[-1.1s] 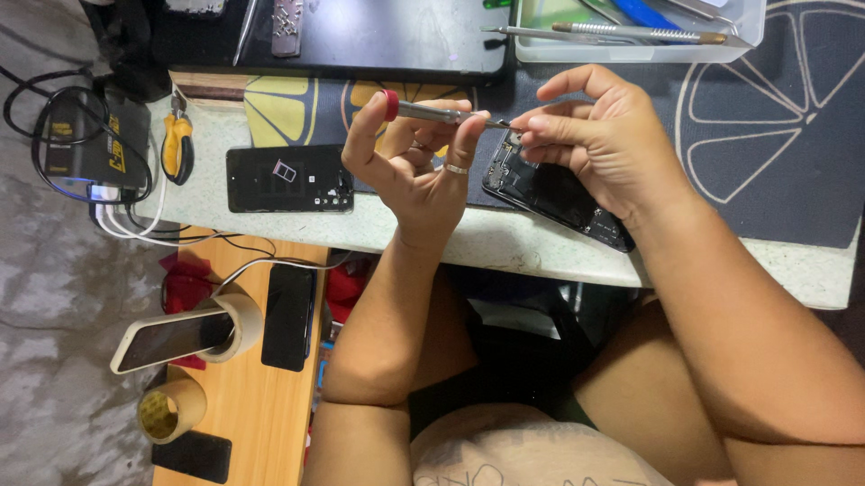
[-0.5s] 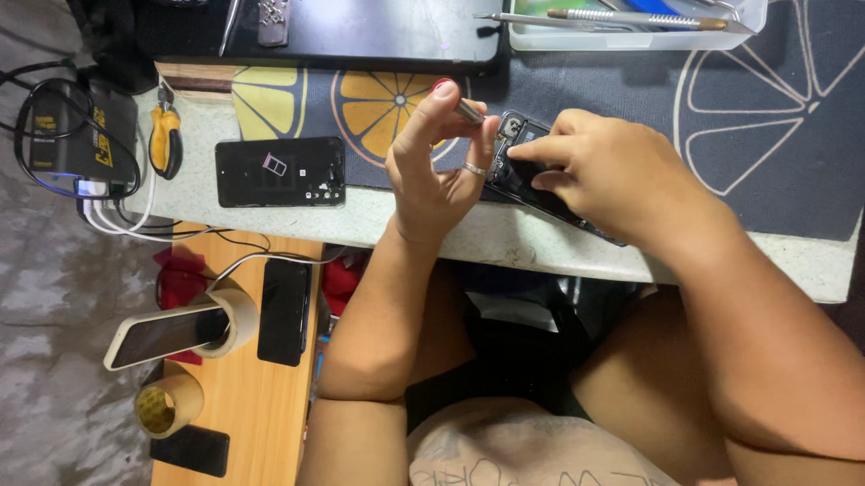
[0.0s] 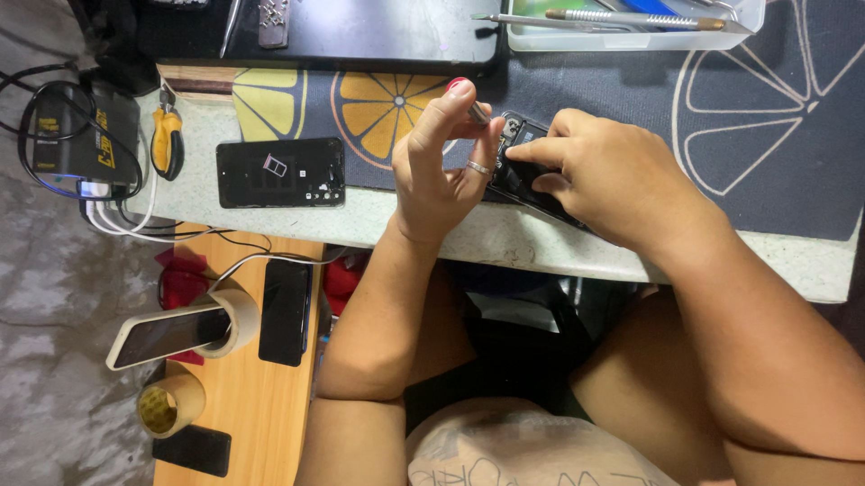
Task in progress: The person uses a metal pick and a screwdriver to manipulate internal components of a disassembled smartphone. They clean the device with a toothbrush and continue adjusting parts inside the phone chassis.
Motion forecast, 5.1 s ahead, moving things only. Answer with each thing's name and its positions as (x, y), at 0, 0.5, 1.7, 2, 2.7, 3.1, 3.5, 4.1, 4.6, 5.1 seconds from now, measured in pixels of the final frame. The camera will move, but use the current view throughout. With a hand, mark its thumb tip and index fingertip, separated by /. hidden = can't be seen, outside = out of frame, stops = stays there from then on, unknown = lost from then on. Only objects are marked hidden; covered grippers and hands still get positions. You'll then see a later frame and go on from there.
red-capped metal precision screwdriver: (474, 109) (478, 112) (483, 99) (484, 96) (497, 96) (502, 109) (496, 106) (498, 112) (496, 103) (498, 119)
left hand: (499, 117)/(459, 87) (503, 119)/(470, 86) (507, 117)/(475, 71) (499, 118)/(464, 78) (502, 114)/(485, 71) (507, 115)/(497, 72) (518, 118)/(489, 76) (518, 135)/(488, 85) (490, 104)/(485, 65) (517, 140)/(495, 93)
right hand: (539, 188)/(513, 156) (536, 187)/(512, 156) (553, 192)/(515, 142) (553, 189)/(509, 136) (539, 192)/(516, 152) (540, 190)/(518, 152) (537, 190)/(517, 152) (536, 188)/(514, 151) stops

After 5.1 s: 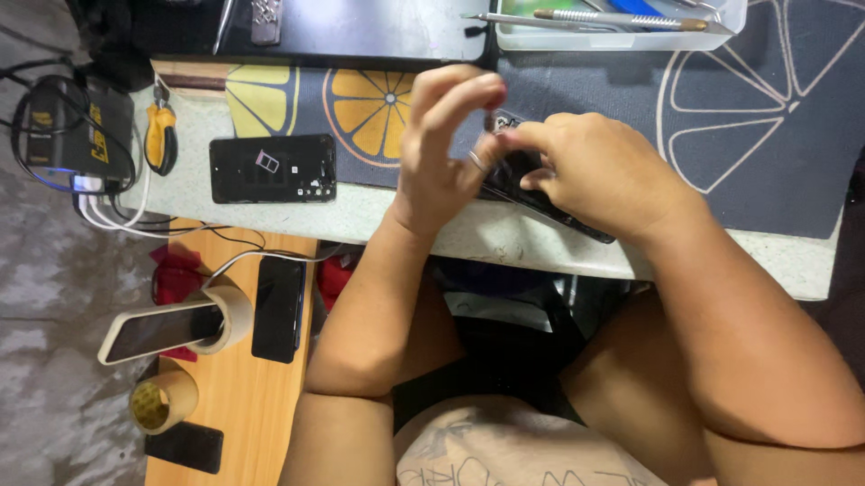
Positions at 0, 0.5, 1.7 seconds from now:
left hand: (508, 136)/(486, 89) (492, 104)/(481, 67) (501, 118)/(491, 84)

